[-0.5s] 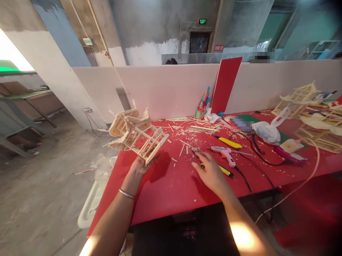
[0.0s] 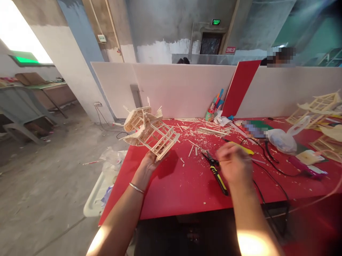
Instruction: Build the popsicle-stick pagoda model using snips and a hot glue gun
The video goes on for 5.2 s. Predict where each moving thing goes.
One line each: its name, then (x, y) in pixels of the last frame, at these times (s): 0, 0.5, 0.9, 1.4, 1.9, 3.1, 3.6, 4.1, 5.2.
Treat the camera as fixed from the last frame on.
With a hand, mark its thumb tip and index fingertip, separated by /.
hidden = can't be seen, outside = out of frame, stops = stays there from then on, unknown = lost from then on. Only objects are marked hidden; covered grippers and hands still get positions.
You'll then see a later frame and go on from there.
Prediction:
popsicle-stick pagoda model: (151, 133) (149, 134) (148, 135) (144, 134) (148, 134) hidden (165, 142) (166, 141) (178, 131)
left hand: (161, 150)/(161, 143) (162, 151)/(158, 149) (161, 152)/(155, 150) (157, 151)/(152, 149) (161, 150)/(158, 145) unknown
right hand: (230, 147)/(216, 144) (159, 156)/(162, 149) (166, 148)/(169, 153) (187, 146)/(202, 137) (183, 142)/(190, 129) (172, 120)/(169, 120) (169, 121)/(164, 125) (187, 114)/(180, 122) (185, 135)/(185, 136)

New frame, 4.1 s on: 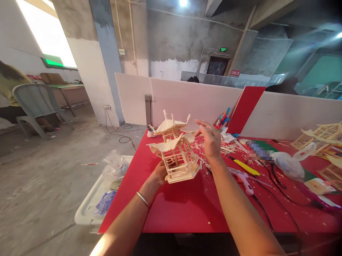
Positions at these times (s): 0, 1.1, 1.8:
popsicle-stick pagoda model: (175, 150) (188, 142) (194, 149)
left hand: (176, 161)/(176, 157) (173, 159)/(171, 148) (164, 151)/(172, 150)
right hand: (201, 127)/(193, 134) (195, 146)/(194, 148) (198, 152)/(190, 152)

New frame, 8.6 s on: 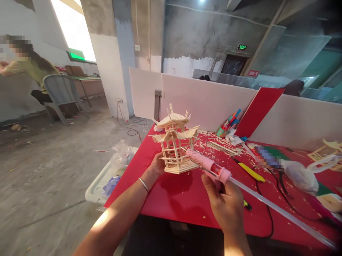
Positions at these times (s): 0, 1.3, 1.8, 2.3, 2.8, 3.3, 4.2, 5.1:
popsicle-stick pagoda model: (176, 144) hidden hidden (182, 139) (181, 139) (183, 139) (180, 141) (182, 142)
pink hot glue gun: (209, 168) (172, 171) (170, 167) (173, 167) (176, 168) (174, 168) (186, 145) (193, 149)
right hand: (204, 177)/(205, 174) (182, 178)/(176, 165) (180, 172)/(175, 161) (182, 172)/(178, 161) (185, 174)/(180, 163) (183, 173)/(178, 163) (181, 151)/(187, 148) (189, 156)/(194, 154)

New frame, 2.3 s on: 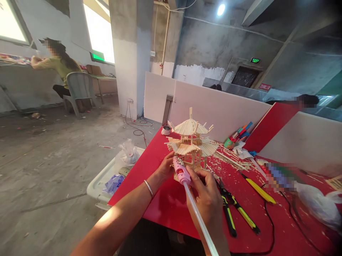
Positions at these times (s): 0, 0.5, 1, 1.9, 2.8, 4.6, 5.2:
popsicle-stick pagoda model: (191, 145) (190, 145) (192, 146) (189, 147) (190, 148) (187, 147) (183, 145)
pink hot glue gun: (182, 172) (184, 174) (182, 174) (196, 152) (203, 157) (208, 170) (200, 178)
left hand: (181, 159)/(182, 156) (181, 161)/(183, 156) (181, 161)/(182, 156) (178, 160)/(177, 148) stops
right hand: (190, 179)/(187, 167) (194, 182)/(189, 169) (191, 181)/(187, 169) (192, 157)/(197, 155) (199, 163)/(203, 162) (205, 177)/(208, 180) (199, 185)/(200, 182)

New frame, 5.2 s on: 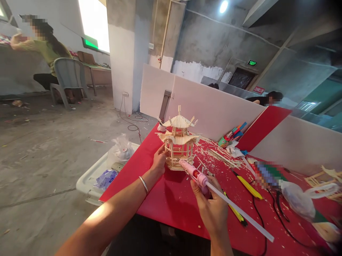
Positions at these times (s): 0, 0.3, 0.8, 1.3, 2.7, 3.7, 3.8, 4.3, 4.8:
popsicle-stick pagoda model: (179, 142) (179, 142) (178, 140) (179, 140) (177, 140) (186, 143) stops
pink hot glue gun: (196, 175) (201, 172) (194, 180) (188, 179) (179, 177) (180, 179) (182, 179) (184, 181) (193, 175)
left hand: (170, 154)/(171, 144) (171, 153)/(171, 143) (171, 152)/(171, 145) (171, 152)/(170, 143) (167, 153)/(164, 141) (174, 151)/(172, 143) stops
right hand: (194, 182)/(195, 179) (198, 178)/(200, 178) (193, 187)/(194, 183) (189, 185)/(188, 182) (182, 183)/(183, 174) (185, 185)/(184, 175) (185, 185)/(185, 175) (188, 187)/(188, 178) (192, 180)/(190, 176)

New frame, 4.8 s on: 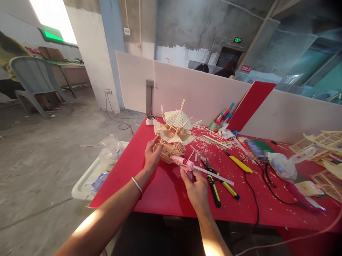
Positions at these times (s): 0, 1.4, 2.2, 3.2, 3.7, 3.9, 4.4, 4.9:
popsicle-stick pagoda model: (174, 135) (173, 134) (172, 133) (175, 134) (174, 136) (176, 138) (180, 142) (184, 146)
pink hot glue gun: (184, 165) (197, 161) (199, 161) (177, 172) (185, 170) (186, 171) (195, 184) (207, 189)
right hand: (183, 170)/(182, 167) (195, 164)/(195, 162) (197, 165)/(196, 164) (179, 176)/(179, 169) (185, 177)/(184, 175) (186, 179)/(186, 177) (194, 194)/(196, 190) (205, 201)/(209, 190)

